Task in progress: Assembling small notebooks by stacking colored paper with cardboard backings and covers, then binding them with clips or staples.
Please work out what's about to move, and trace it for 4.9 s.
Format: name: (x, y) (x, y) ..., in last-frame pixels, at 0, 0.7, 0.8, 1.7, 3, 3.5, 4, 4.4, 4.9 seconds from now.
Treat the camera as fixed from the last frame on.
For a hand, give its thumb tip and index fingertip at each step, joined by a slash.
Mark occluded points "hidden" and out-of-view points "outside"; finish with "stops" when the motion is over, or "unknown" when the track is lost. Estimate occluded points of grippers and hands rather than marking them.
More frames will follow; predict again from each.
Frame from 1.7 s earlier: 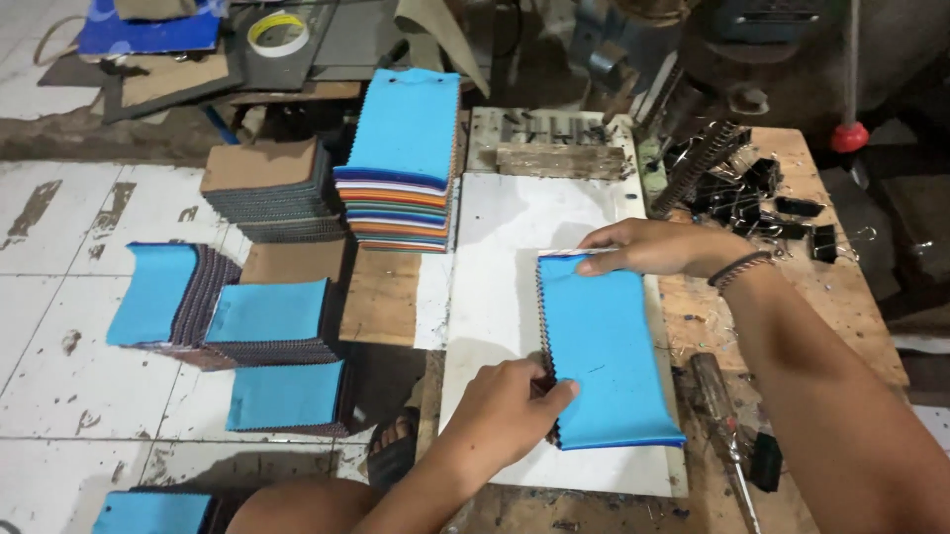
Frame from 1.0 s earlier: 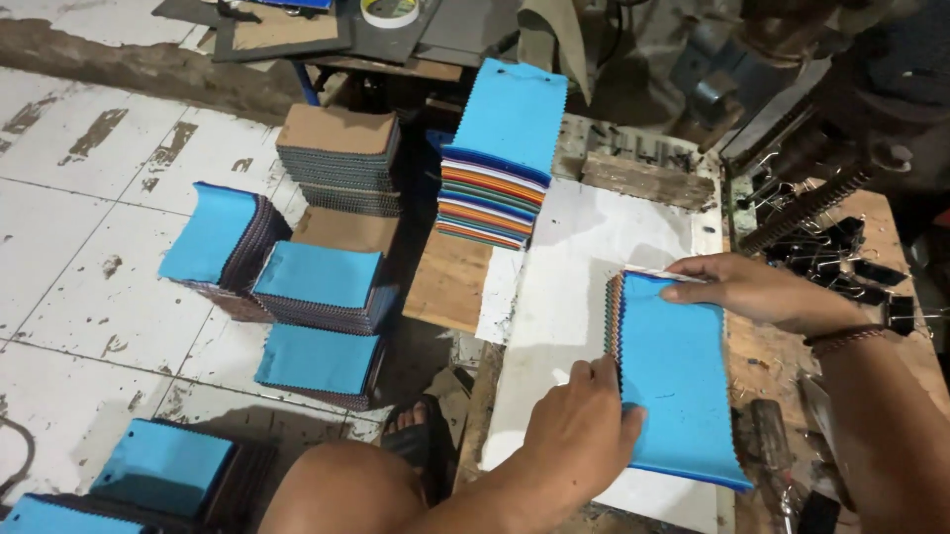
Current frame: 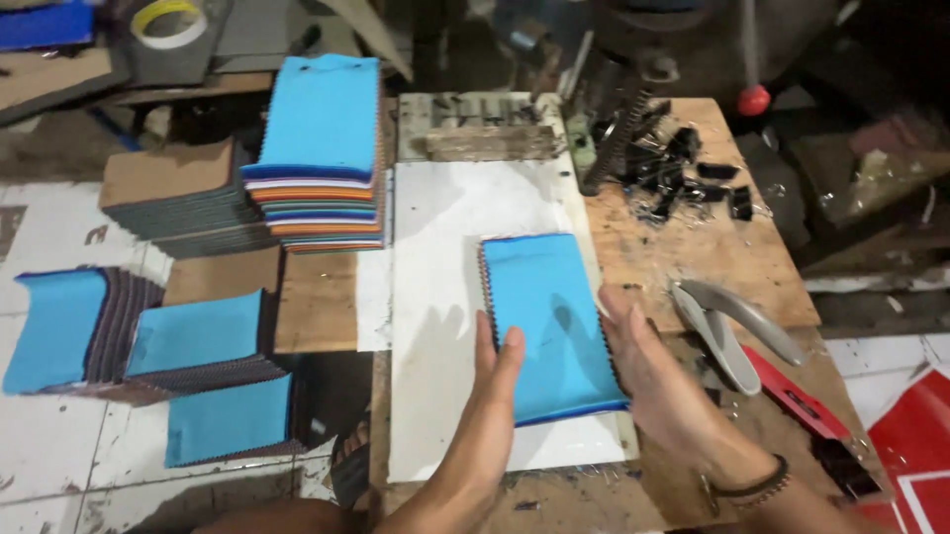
left hand: (511, 328)/(477, 313) (538, 431)/(541, 406) (532, 420)/(539, 395) (533, 427)/(535, 402) (513, 417)/(509, 426) (525, 425)/(524, 415) (512, 414)/(527, 410) (514, 412)/(527, 424) (515, 432)/(525, 412)
right hand: (636, 306)/(600, 286) (620, 430)/(605, 391) (629, 410)/(606, 383) (625, 418)/(614, 394) (623, 412)/(616, 395) (621, 421)/(612, 396) (623, 410)/(616, 386) (618, 406)/(617, 388) (618, 401)/(617, 383)

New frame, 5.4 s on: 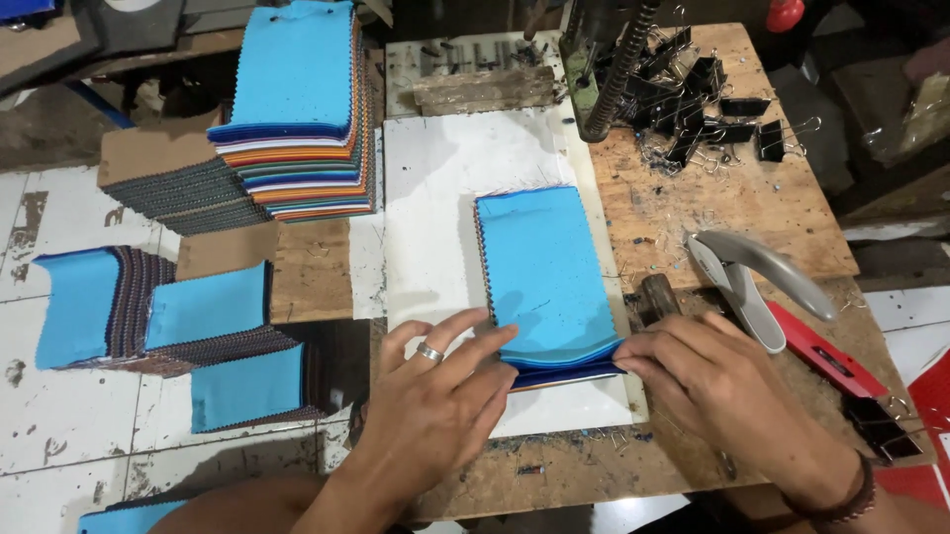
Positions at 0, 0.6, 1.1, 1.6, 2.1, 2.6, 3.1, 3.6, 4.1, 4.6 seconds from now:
left hand: (505, 381)/(508, 381) (515, 396)/(516, 375) (519, 402)/(526, 385) (514, 397)/(520, 380) (486, 306)/(467, 262) (439, 206)/(456, 208) (482, 237)/(472, 211) (489, 390)/(500, 350) (503, 398)/(491, 375) (499, 403)/(501, 391)
right hand: (625, 368)/(623, 349) (626, 391)/(626, 354) (630, 392)/(611, 358) (620, 389)/(612, 355) (637, 315)/(619, 285) (576, 183)/(581, 177) (582, 278)/(558, 239) (579, 389)/(558, 364) (584, 375)/(567, 350) (579, 374)/(564, 347)

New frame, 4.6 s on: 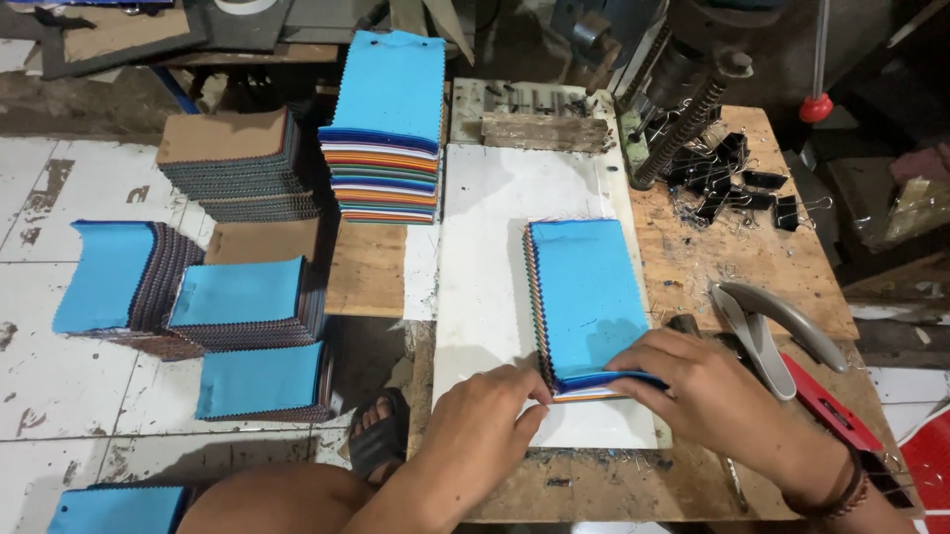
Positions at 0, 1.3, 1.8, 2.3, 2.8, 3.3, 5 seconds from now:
black binder clip: hidden (742, 399) (742, 399) (742, 399) (742, 399) (738, 409) (560, 422)
left hand: (543, 410)/(544, 400) (528, 405)/(533, 385) (544, 392)/(543, 414) (556, 376)/(542, 383) (541, 361)/(559, 384) (579, 367)/(548, 420) (571, 372)/(561, 400)
right hand: (619, 392)/(606, 366) (587, 407)/(592, 371) (598, 392)/(596, 360) (604, 381)/(596, 344) (601, 390)/(592, 354) (757, 409)/(787, 413) (601, 456)/(581, 480)

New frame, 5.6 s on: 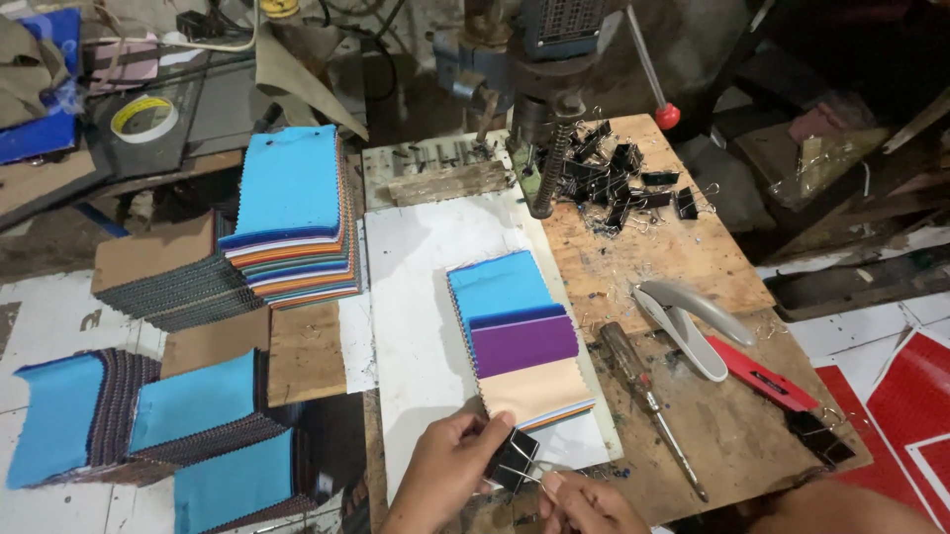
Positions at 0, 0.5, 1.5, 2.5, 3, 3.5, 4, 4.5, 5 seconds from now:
black binder clip: (512, 460) (537, 436) (554, 416) (551, 424) (550, 419) (548, 432) (548, 432) (548, 432) hidden
gray plier stapler: (687, 322) (687, 322) (687, 322) (687, 322) (687, 322) (687, 322) (687, 322) (672, 309) (645, 302)
left hand: (510, 411)/(511, 441) (511, 415)/(513, 440) (511, 410)/(514, 438) (516, 420)/(514, 445) (516, 422)/(514, 442) (503, 402)/(469, 384) (501, 367)/(480, 332) (507, 345)/(491, 309) (465, 284)/(468, 264)
right hand: (547, 475)/(543, 515) (565, 448)/(549, 490) (576, 428)/(546, 462) (573, 431)/(537, 468) (573, 434)/(540, 466) (629, 383)/(623, 421) (582, 352)/(569, 322) (668, 314)/(672, 285) (637, 295)/(645, 274)

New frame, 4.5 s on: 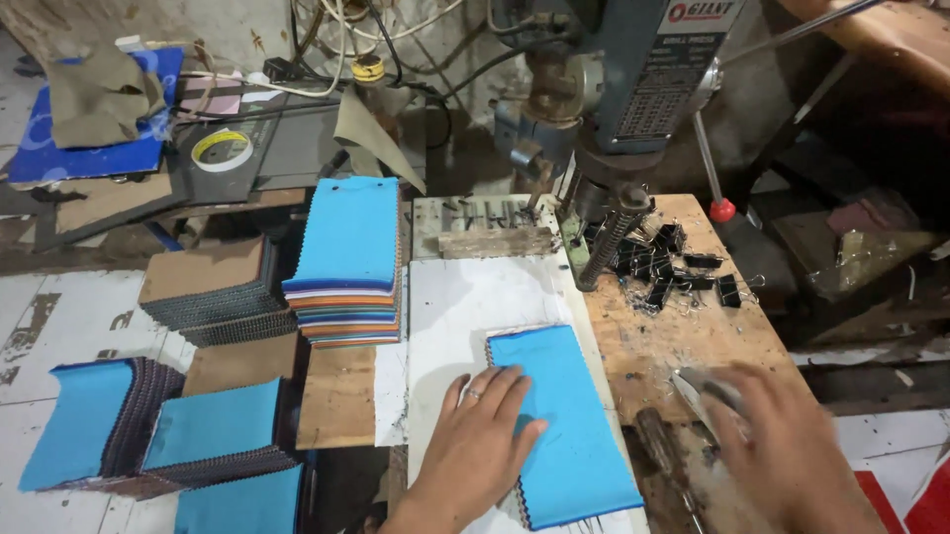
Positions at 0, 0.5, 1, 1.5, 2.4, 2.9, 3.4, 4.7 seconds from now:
blue-topped swatch booklet: (561, 424) (563, 421) (530, 452) (521, 446) (516, 447) (526, 449) (523, 445) (537, 453)
gray plier stapler: (710, 400) (681, 391) (555, 444) (542, 454) (519, 451) (518, 455) (523, 453) (513, 455)
left hand: (543, 422)/(528, 379) (505, 351)/(508, 329) (470, 436)/(457, 440) (471, 443)/(454, 444) (467, 448)/(447, 454) (464, 439)/(458, 452) stops
right hand: (708, 409)/(712, 377) (679, 386)/(685, 363) (550, 458)/(538, 416) (541, 468)/(526, 423) (511, 470)/(502, 447) (522, 473)/(507, 431) (529, 473)/(504, 449) (530, 485)/(501, 436)

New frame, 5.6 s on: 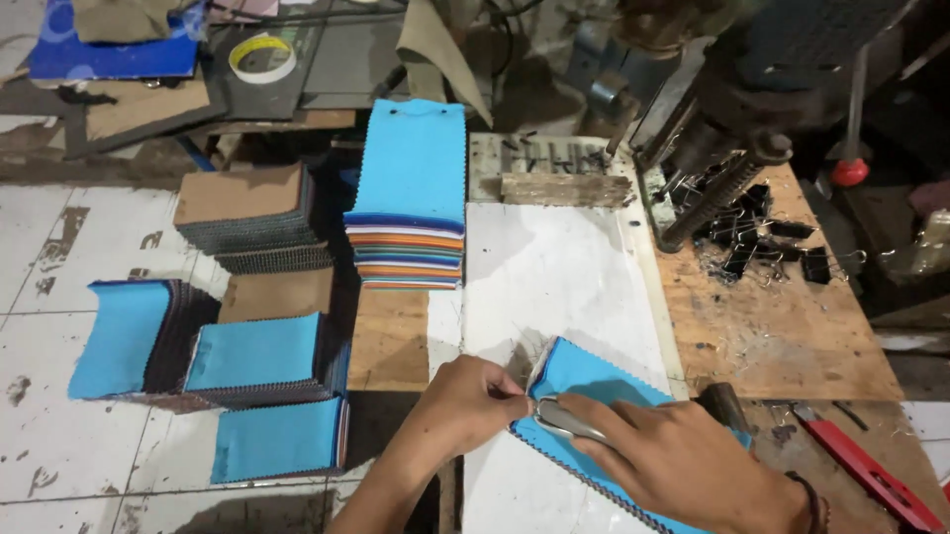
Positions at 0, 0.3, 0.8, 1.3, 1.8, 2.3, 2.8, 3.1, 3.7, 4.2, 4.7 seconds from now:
blue-topped swatch booklet: (623, 433) (628, 432) (635, 443) (635, 408) (631, 407) (599, 384) stops
gray plier stapler: (585, 426) (584, 421) (777, 373) (845, 451) (860, 444) stops
left hand: (533, 402)/(526, 413) (529, 401)/(522, 414) (548, 448)/(555, 398) (534, 377)/(553, 343) (610, 398)/(546, 367) (540, 362)/(504, 343) (538, 365)/(524, 348) (539, 357)/(523, 351) (542, 353)/(510, 342) (541, 354)/(506, 344) (607, 411)/(527, 380)
right hand: (582, 448)/(560, 401) (584, 442)/(567, 397) (786, 355)/(762, 324) (818, 409)/(816, 369) (706, 394)/(672, 357) (575, 244)/(561, 220) (634, 249)/(635, 257) (626, 222)/(623, 196) (645, 227)/(654, 185) (693, 296)/(692, 302) (658, 443)/(647, 405)

